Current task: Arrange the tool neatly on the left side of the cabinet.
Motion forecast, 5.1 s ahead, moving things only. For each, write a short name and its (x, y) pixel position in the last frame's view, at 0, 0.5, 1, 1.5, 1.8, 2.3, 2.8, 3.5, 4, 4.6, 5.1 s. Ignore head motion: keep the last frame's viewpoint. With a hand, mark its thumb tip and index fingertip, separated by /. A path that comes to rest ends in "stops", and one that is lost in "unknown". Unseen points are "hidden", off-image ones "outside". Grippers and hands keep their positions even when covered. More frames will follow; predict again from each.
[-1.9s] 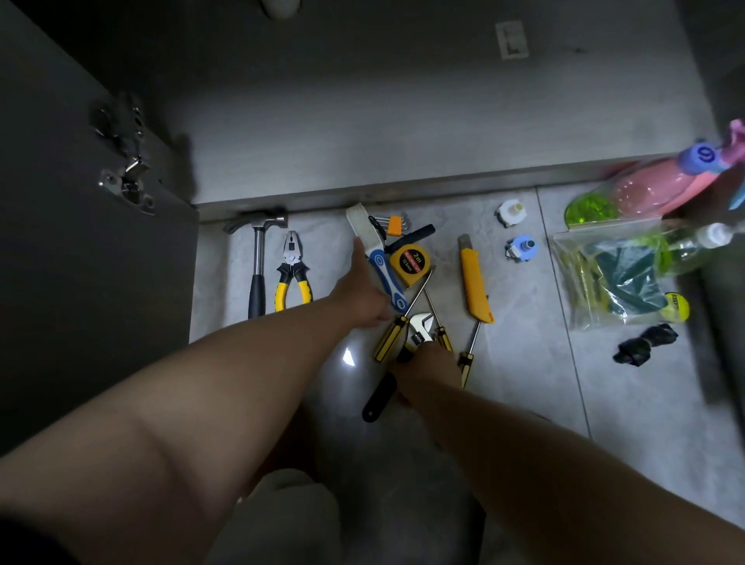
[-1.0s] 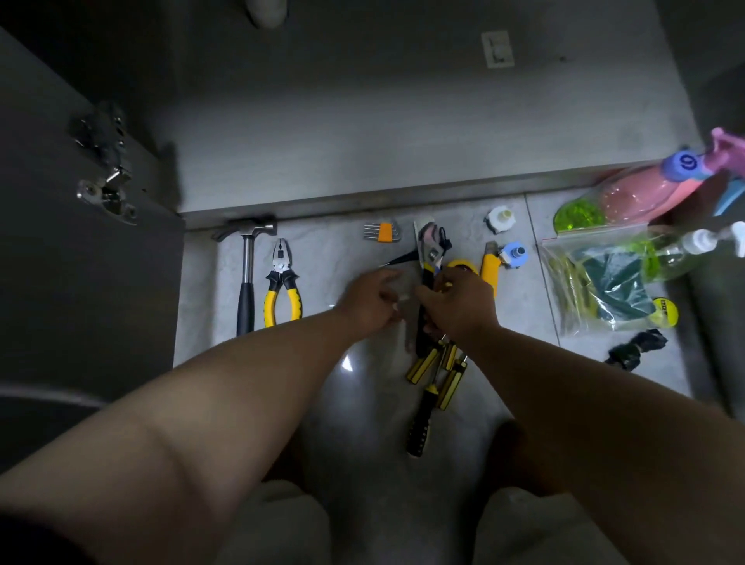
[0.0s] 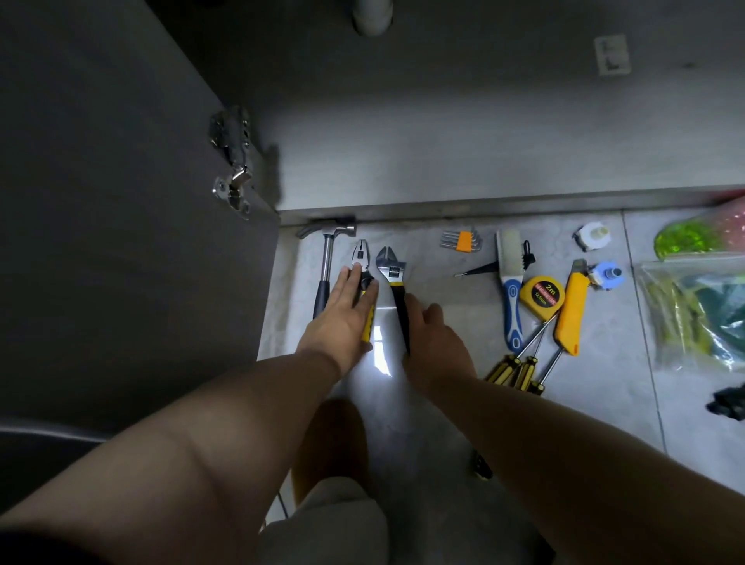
yellow-handled pliers: (362, 270) (359, 281) (359, 281) (361, 273) (351, 273) (347, 248) (346, 280) stops
blue and white scrub brush: (511, 287) (511, 287) (511, 287) (511, 287) (511, 287) (511, 287) (511, 287) (511, 287) (511, 272) (556, 303) outside
left hand: (364, 338)/(374, 274) (327, 308)/(317, 290) (312, 309)/(307, 293) (379, 320)/(358, 265) (372, 316)/(347, 261) (383, 295)/(365, 267) (544, 295)/(521, 259) (496, 365)/(495, 346) (515, 329)/(525, 285) (564, 343)/(550, 309) (728, 477)/(720, 428)
right hand: (411, 354)/(409, 294) (407, 345)/(407, 282) (404, 347)/(407, 283) (403, 343)/(405, 282) (394, 339)/(396, 277) (425, 338)/(426, 276) (618, 383)/(606, 357) (560, 404)/(560, 387) (535, 322)/(539, 277) (603, 342)/(595, 326) (689, 429)/(710, 450)

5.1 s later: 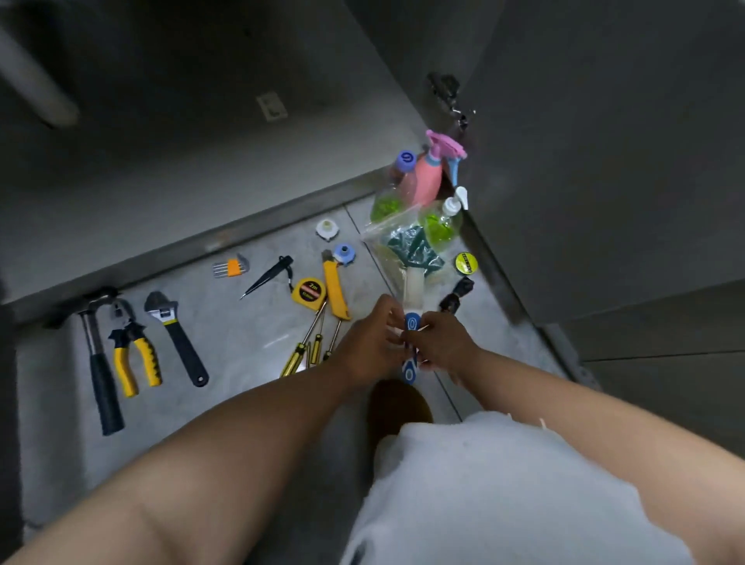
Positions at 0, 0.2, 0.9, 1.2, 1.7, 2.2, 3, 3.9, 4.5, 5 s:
blue and white scrub brush: (412, 320) (447, 332) (485, 327) (467, 311) stops
black voltage tester pen: (268, 275) (268, 275) (268, 275) (268, 275) (275, 272) (282, 298) (280, 306) (375, 303) (363, 296) (376, 307)
hex key set in orange holder: (232, 267) (232, 267) (232, 267) (232, 267) (232, 267) (232, 267) (232, 267) (246, 277) (277, 255) (276, 256)
yellow utility knife: (334, 285) (334, 285) (334, 285) (334, 285) (329, 280) (331, 283) (320, 271) stops
left hand: (411, 352)/(399, 323) (401, 360)/(409, 345) (334, 342)/(346, 337) (298, 327)/(304, 312) (253, 306)/(264, 291) (257, 323)/(257, 316) (261, 330)/(256, 333) (238, 290)/(243, 273) (271, 282)/(270, 271) (286, 365)/(277, 362)
right hand: (390, 333)/(409, 340) (431, 345)/(438, 355) (437, 334)/(441, 333) (359, 324)/(356, 320) (330, 308)/(326, 280) (341, 323)/(330, 284) (314, 304)/(299, 283) (362, 305)/(374, 305) (343, 318)/(346, 309) (297, 386)/(320, 388)

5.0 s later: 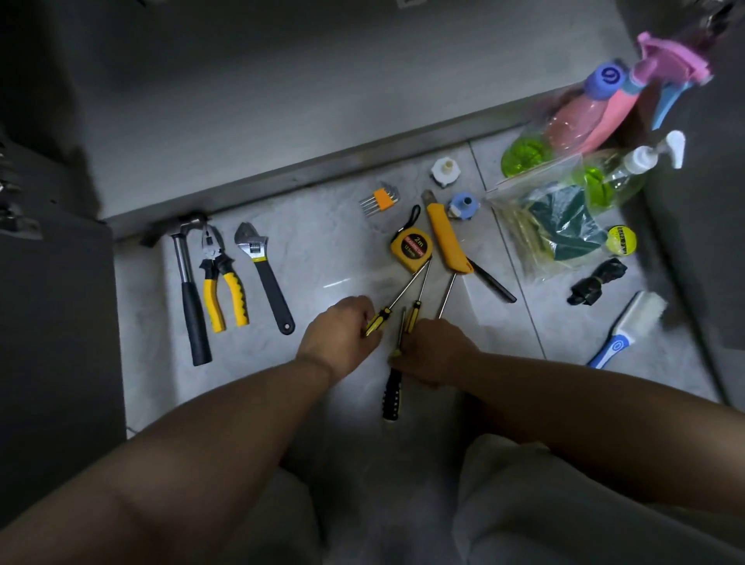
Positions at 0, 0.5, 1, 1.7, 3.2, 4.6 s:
adjustable wrench: (265, 275) (265, 275) (265, 275) (245, 256) (213, 243) (167, 238)
screwdriver with thick black and yellow grip: (393, 384) (373, 355) (291, 244) (254, 257) (219, 245) (167, 235)
long yellow-handled screwdriver: (378, 319) (361, 330) (338, 257) (326, 249) (310, 252) (304, 264)
long yellow-handled screwdriver: (443, 305) (443, 305) (443, 305) (443, 305) (443, 305) (407, 316)
short yellow-handled screwdriver: (413, 315) (413, 315) (413, 315) (413, 315) (413, 315) (398, 284)
left hand: (381, 331)/(371, 326) (355, 339)/(364, 331) (338, 274)/(334, 264) (297, 309)/(281, 263) (277, 294)/(264, 255) (399, 359)/(405, 343)
right hand: (390, 357)/(415, 363) (370, 320)/(383, 344) (310, 257)/(330, 261) (334, 269)/(338, 238) (317, 276)/(320, 249) (398, 317)/(408, 317)

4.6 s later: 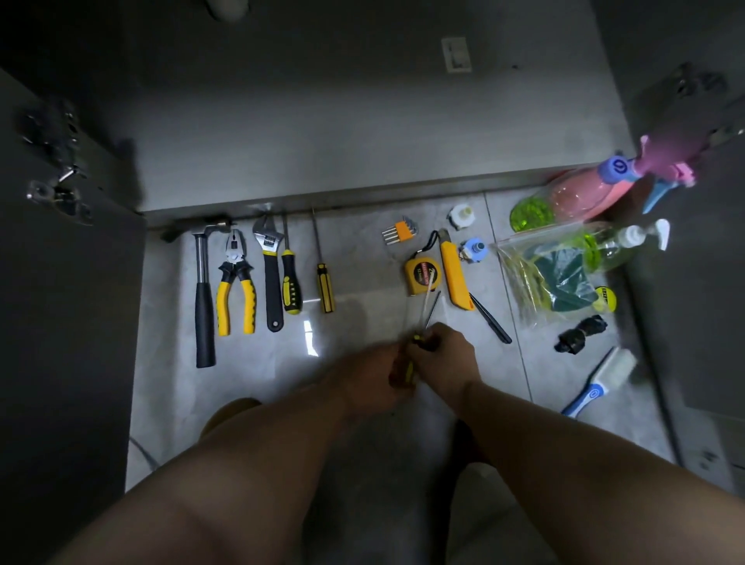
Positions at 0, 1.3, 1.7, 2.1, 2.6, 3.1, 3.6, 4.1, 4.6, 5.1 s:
hex key set in orange holder: (402, 232) (402, 232) (402, 232) (402, 232) (402, 232) (402, 232) (400, 228) (391, 217) stops
yellow tape measure: (424, 274) (424, 274) (424, 274) (424, 274) (424, 274) (424, 274) (421, 274) (419, 274) (417, 273) (420, 219)
long yellow-handled screwdriver: (325, 282) (319, 242) (318, 262) (313, 262) (310, 241) stops
long yellow-handled screwdriver: (417, 344) (361, 277) (359, 269) (338, 276) (330, 233) stops
short yellow-handled screwdriver: (430, 317) (375, 266) (360, 252) (360, 252) (361, 250) (354, 265) (364, 261) stops
left hand: (405, 384)/(411, 370) (339, 303)/(334, 268) (320, 300)/(325, 273) (324, 303)/(324, 271) (326, 313)/(319, 273) (340, 301)/(332, 264) (340, 311)/(334, 262) (366, 304)/(368, 264) (363, 308)/(368, 263) (353, 306)/(371, 257)
right hand: (407, 344)/(417, 345) (383, 283)/(391, 269) (366, 280)/(374, 269) (345, 292)/(352, 288) (370, 282)/(381, 263) (362, 286)/(368, 270) (400, 262)/(403, 239) (392, 270)/(391, 216) (410, 293)/(419, 254) (441, 235)/(433, 209)

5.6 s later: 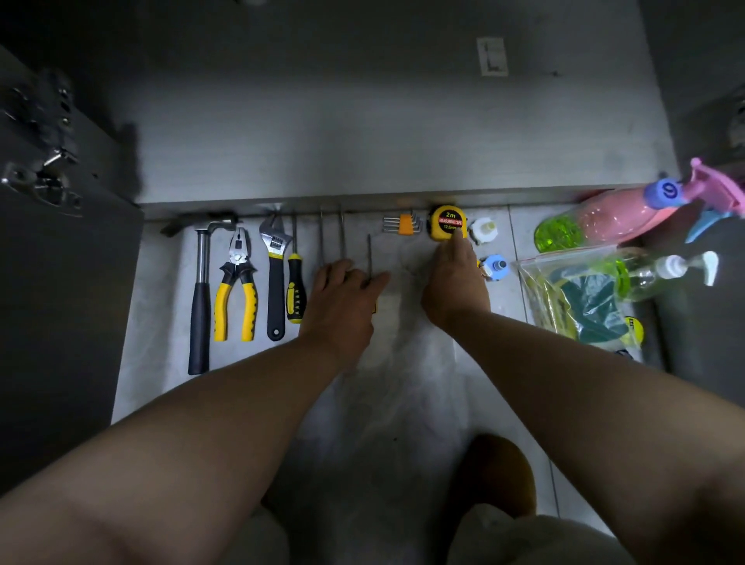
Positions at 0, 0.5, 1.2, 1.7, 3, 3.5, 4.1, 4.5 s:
black voltage tester pen: (507, 343) (507, 343) (507, 343) (478, 318) (460, 282) (462, 294) stops
yellow utility knife: (471, 286) (476, 286) (405, 313) (411, 292) (416, 281) (414, 284) stops
left hand: (365, 316)/(385, 264) (368, 320)/(386, 270) (414, 305)/(399, 315) (424, 305)/(394, 289) (415, 325)/(413, 265) (395, 328)/(406, 304) (235, 285)/(238, 282) (216, 333)/(204, 315)
right hand: (437, 284)/(444, 250) (474, 310)/(482, 293) (433, 345)/(446, 333) (472, 341)/(479, 330) (468, 303)/(475, 293) (425, 342)/(423, 331) (391, 351)/(386, 318) (319, 341)/(323, 334)

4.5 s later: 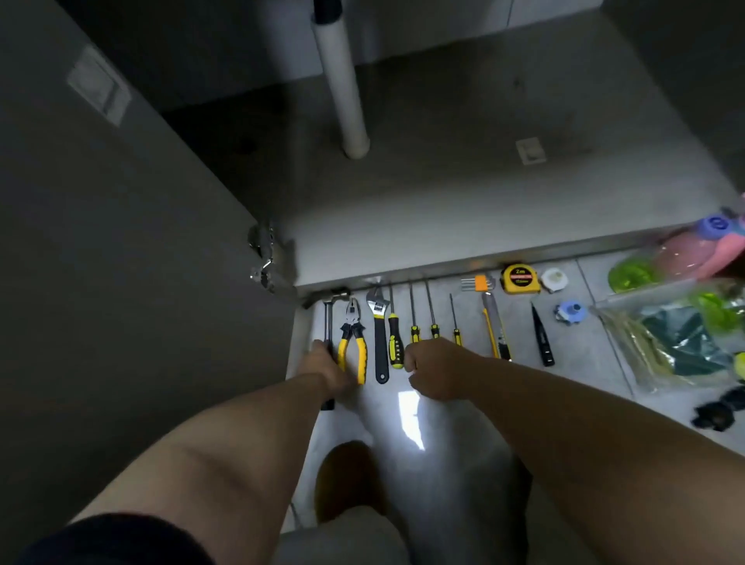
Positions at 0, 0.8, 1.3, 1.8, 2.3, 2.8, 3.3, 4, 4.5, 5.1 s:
claw hammer with black grip: (328, 344) (350, 348) (417, 347) (416, 337) (459, 268) (483, 120) (370, 185) (317, 211) (315, 208) (299, 204)
yellow-handled pliers: (353, 335) (353, 335) (355, 341) (353, 342) (376, 281) (473, 199) (409, 197) (428, 228) (431, 236) (434, 247)
left hand: (342, 373)/(333, 362) (361, 372)/(373, 369) (362, 360)/(352, 360) (377, 360)/(342, 359) (415, 315)/(407, 310) (592, 261)/(558, 215) (440, 214)/(395, 201) (321, 235)/(310, 220) (315, 234)/(320, 204) (300, 225)/(297, 204)
right hand: (418, 374)/(421, 370) (361, 347)/(366, 365) (412, 356)/(419, 371) (415, 347)/(409, 348) (461, 285)/(474, 294) (517, 195)/(513, 193) (400, 169)/(393, 171) (405, 220)/(408, 213) (408, 227)/(417, 214) (412, 238)/(419, 231)

